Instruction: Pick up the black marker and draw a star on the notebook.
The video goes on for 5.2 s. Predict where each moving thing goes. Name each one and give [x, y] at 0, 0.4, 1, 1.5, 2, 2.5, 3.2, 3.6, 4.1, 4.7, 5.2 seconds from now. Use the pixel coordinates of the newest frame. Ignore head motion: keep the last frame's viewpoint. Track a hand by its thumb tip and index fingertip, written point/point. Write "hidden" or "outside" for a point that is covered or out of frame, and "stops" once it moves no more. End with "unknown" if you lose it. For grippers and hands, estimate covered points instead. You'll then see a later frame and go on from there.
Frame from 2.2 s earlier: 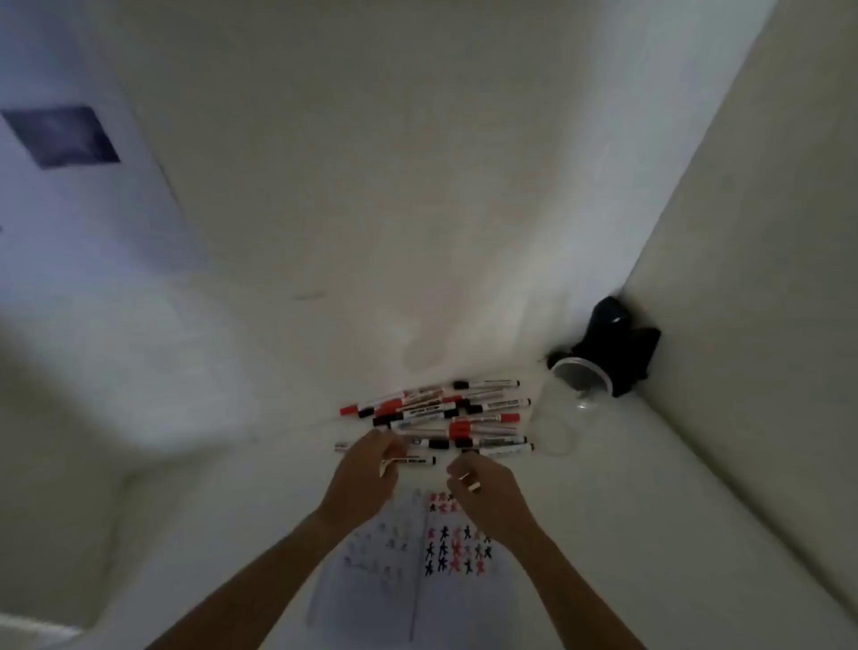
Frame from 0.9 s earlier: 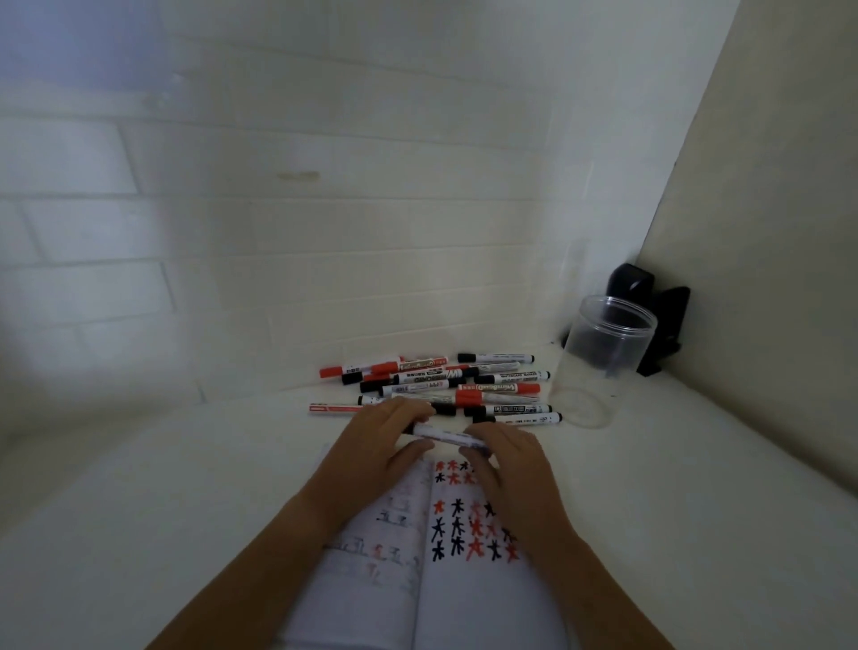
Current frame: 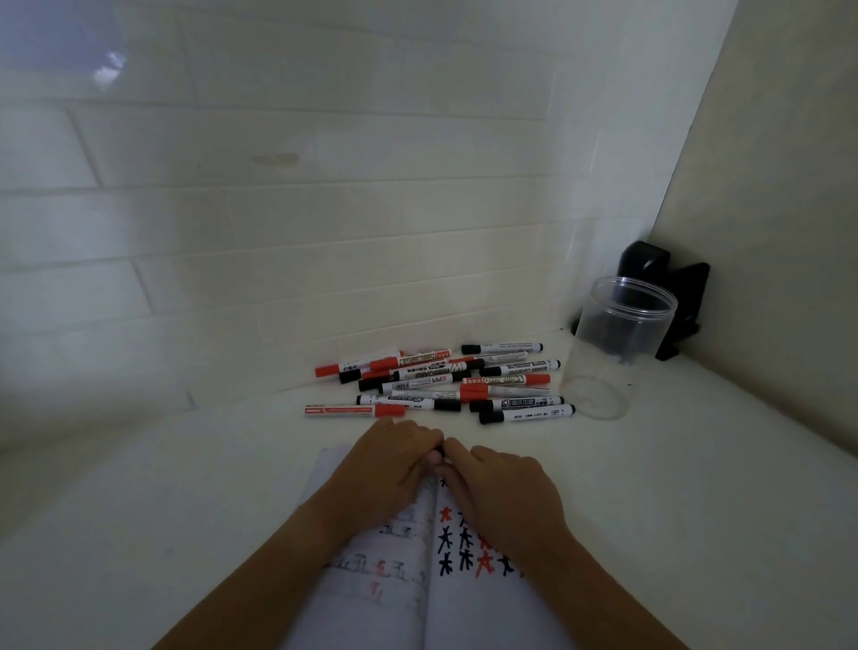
black whiteboard marker: [469, 431] [477, 429] [461, 546] [457, 478] [561, 447] [528, 463] [513, 480] [517, 479] [521, 478] [516, 478] [535, 448]
open notebook: [430, 558] [430, 558] [430, 563] [432, 496] stops
left hand: [442, 447]/[433, 463] [429, 451]/[422, 447] [424, 451]/[433, 443] [426, 440]/[438, 425] [437, 469]/[447, 424] [449, 478]/[456, 437] [445, 479]/[454, 438] [444, 478]/[454, 439] [445, 479]/[455, 440] [432, 452]/[455, 438] [439, 447]/[454, 430]
right hand: [440, 460]/[449, 454] [478, 436]/[470, 412] [413, 560]/[447, 480] [421, 484]/[444, 420] [524, 423]/[505, 419] [468, 469]/[486, 476] [459, 484]/[476, 492] [464, 480]/[482, 491] [470, 487]/[484, 496] [464, 490]/[477, 499] [507, 435]/[501, 440]

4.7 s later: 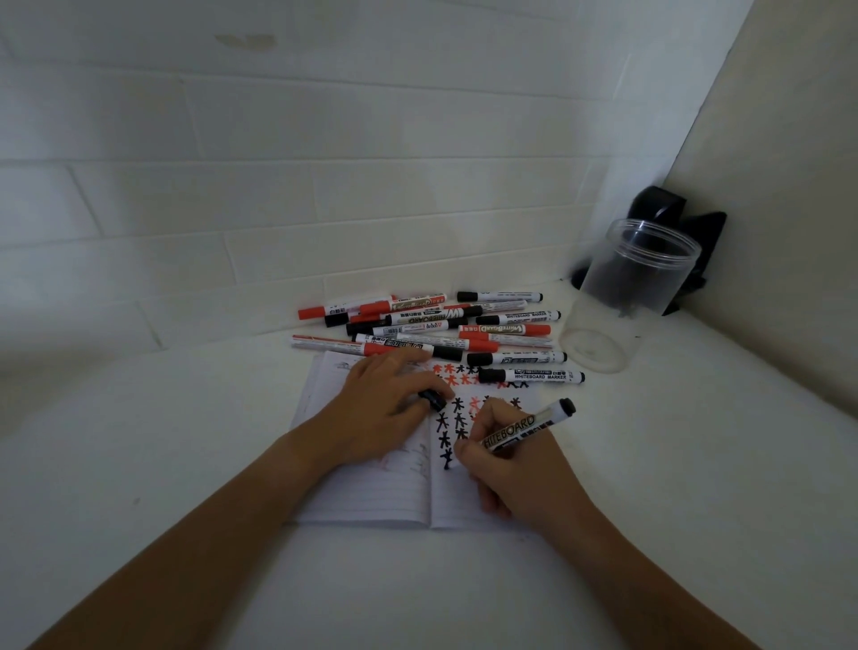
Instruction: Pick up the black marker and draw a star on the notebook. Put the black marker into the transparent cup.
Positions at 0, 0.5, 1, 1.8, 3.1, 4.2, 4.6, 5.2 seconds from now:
black whiteboard marker: [517, 430] [543, 400] [523, 401] [481, 397] [460, 404] [811, 171] [656, 287] [625, 380]
left hand: [428, 401]/[452, 388] [436, 397]/[451, 380] [445, 403]/[465, 384] [448, 390]/[452, 387] [476, 416]/[472, 375] [456, 415]/[454, 386] stops
right hand: [462, 441]/[476, 451] [510, 386]/[504, 390] [498, 390]/[490, 394] [507, 386]/[500, 393] [474, 404]/[464, 425] [763, 186]/[839, 110] [620, 272]/[636, 241] [584, 347]/[664, 321]

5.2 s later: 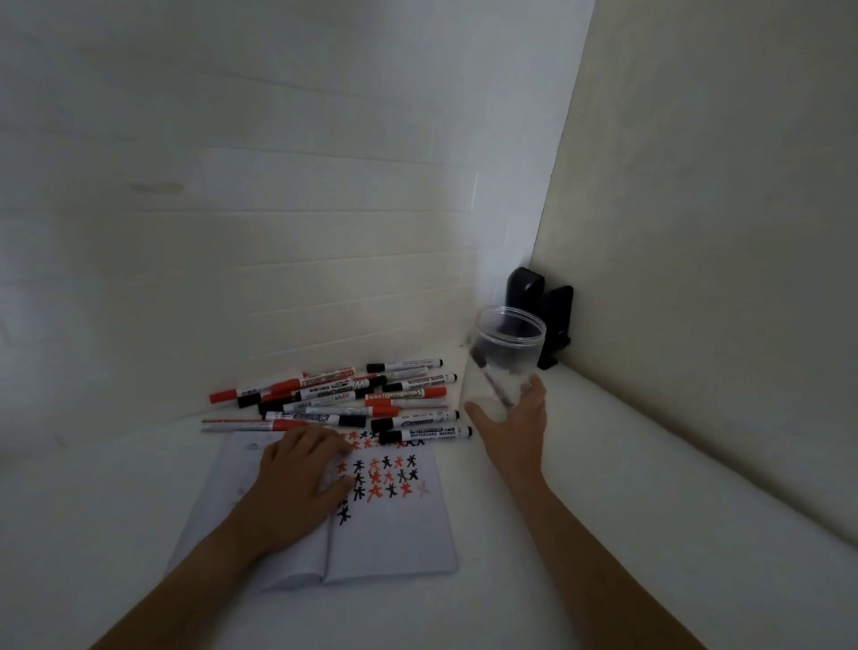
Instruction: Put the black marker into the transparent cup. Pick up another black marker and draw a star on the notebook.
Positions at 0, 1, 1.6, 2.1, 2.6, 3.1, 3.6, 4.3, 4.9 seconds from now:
black whiteboard marker: [425, 434] [425, 434] [371, 457] [365, 464] [369, 462] [373, 460] [376, 457] [421, 459] [428, 488]
transparent plastic cup: [501, 369] [501, 423] [500, 415] stops
left hand: [352, 475]/[354, 449] [333, 475]/[352, 464] [351, 459]/[360, 444] [356, 445]/[348, 466] [358, 452]/[351, 477] [354, 451]/[349, 471] [345, 444]/[354, 446] [344, 486]/[359, 441] [347, 493]/[362, 447]
right hand: [466, 404]/[527, 376] [490, 454]/[534, 428] [370, 455]/[366, 447] [354, 467]/[354, 449] [348, 470]/[361, 456] [350, 468]/[364, 455] [358, 452]/[371, 433] [388, 447]/[381, 456] [377, 487]/[382, 492]

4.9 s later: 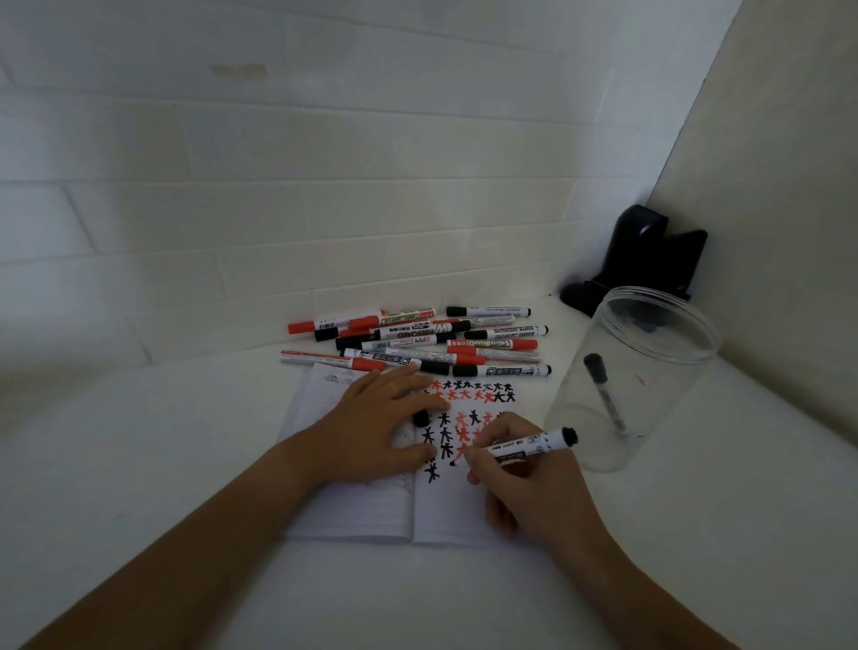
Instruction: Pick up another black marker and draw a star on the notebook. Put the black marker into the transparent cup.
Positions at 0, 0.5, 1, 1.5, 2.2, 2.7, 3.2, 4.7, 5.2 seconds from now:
black whiteboard marker: [519, 449] [508, 449] [512, 446] [514, 448] [513, 448] [521, 436] [489, 427] [469, 415] [677, 261]
left hand: [433, 445]/[447, 396] [433, 445]/[447, 398] [434, 446]/[447, 398] [434, 446]/[447, 398] [418, 415]/[447, 397] [438, 417]/[451, 406] [445, 423]/[458, 419] [441, 441]/[438, 401] [440, 435]/[440, 406]
right hand: [471, 445]/[478, 451] [465, 449]/[468, 453] [467, 446]/[473, 452] [469, 451]/[475, 459] [468, 451]/[473, 462] [480, 427]/[483, 422] [509, 413]/[489, 418] [496, 405]/[498, 404] [781, 231]/[805, 212]

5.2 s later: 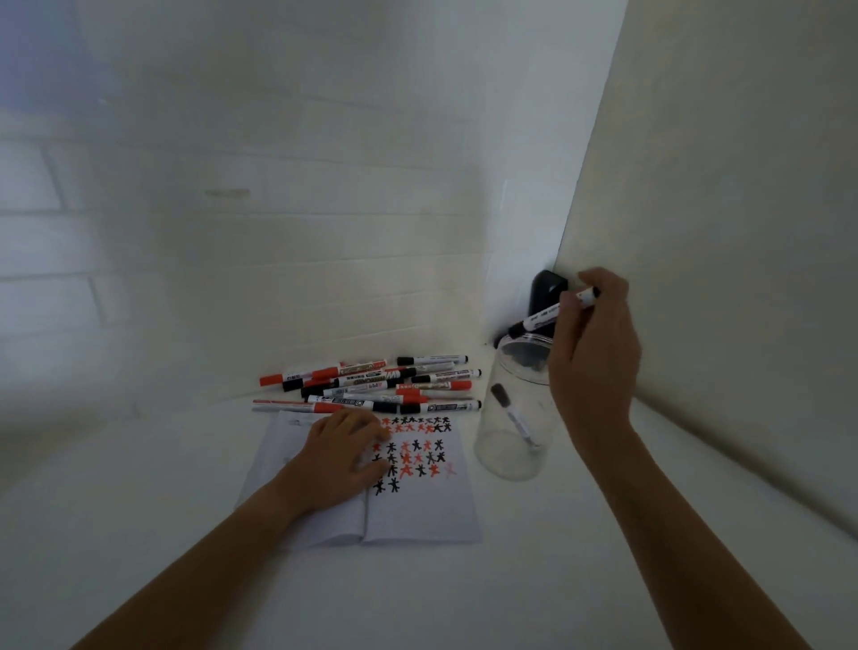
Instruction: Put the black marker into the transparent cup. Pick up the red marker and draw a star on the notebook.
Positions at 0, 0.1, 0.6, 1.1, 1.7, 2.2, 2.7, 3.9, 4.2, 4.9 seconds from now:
black whiteboard marker: [550, 314] [538, 337] [525, 378] [512, 416] stops
red whiteboard marker: [299, 406] [299, 406] [299, 406] [320, 406] [376, 424] [402, 436] hidden [453, 446] stops
left hand: [387, 459]/[389, 437] [387, 458]/[389, 436] [385, 452]/[389, 434] [306, 421]/[328, 400] [368, 424]/[384, 410] [397, 438]/[401, 424] [388, 436]/[384, 453] [383, 454]/[391, 423] stops
right hand: [573, 295]/[582, 284] [551, 313]/[552, 307] [494, 351]/[506, 345] [404, 455]/[402, 458] [395, 438]/[397, 419] [396, 442]/[395, 431] [387, 451]/[393, 456] [412, 439]/[425, 450] [416, 452]/[431, 465] [420, 456]/[436, 465]

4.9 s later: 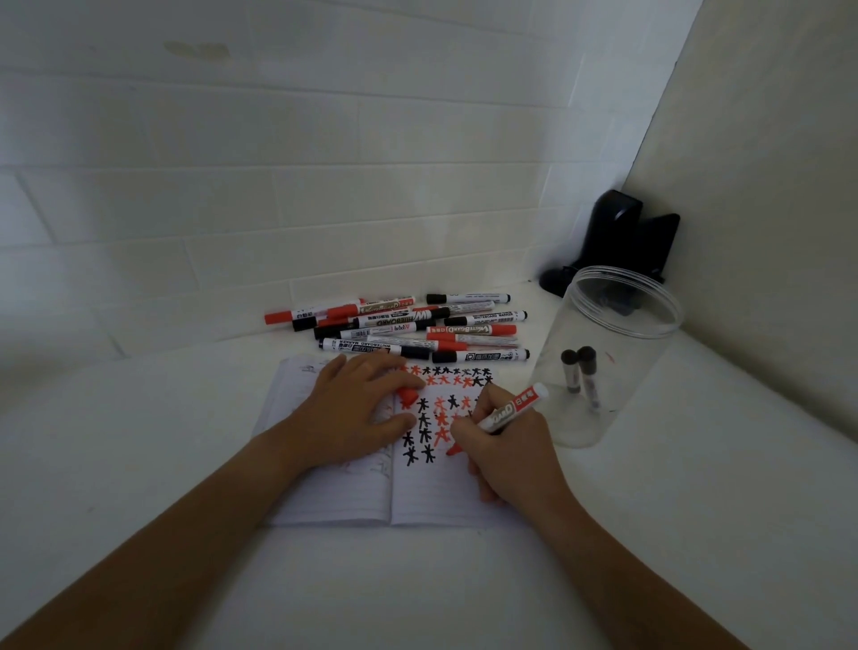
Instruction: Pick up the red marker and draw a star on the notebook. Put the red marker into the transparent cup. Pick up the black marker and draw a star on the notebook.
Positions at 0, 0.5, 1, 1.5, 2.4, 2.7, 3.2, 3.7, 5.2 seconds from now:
red whiteboard marker: [500, 417] [501, 417] [495, 420] [497, 411] [442, 409] [442, 410] [449, 390] [686, 230] [598, 391]
left hand: [413, 414]/[421, 377] [414, 414]/[423, 376] [412, 408]/[425, 372] [416, 406]/[427, 394] [437, 415]/[442, 396] [436, 411]/[434, 403] [412, 413]/[414, 350] [409, 414]/[420, 372] [354, 351]/[368, 347]
right hand: [459, 419]/[481, 433] [464, 421]/[483, 434] [453, 424]/[476, 438] [448, 396]/[467, 404] [448, 398]/[454, 407] [445, 403]/[455, 414] [457, 384]/[462, 379] [740, 174]/[797, 135] [440, 419]/[434, 417]

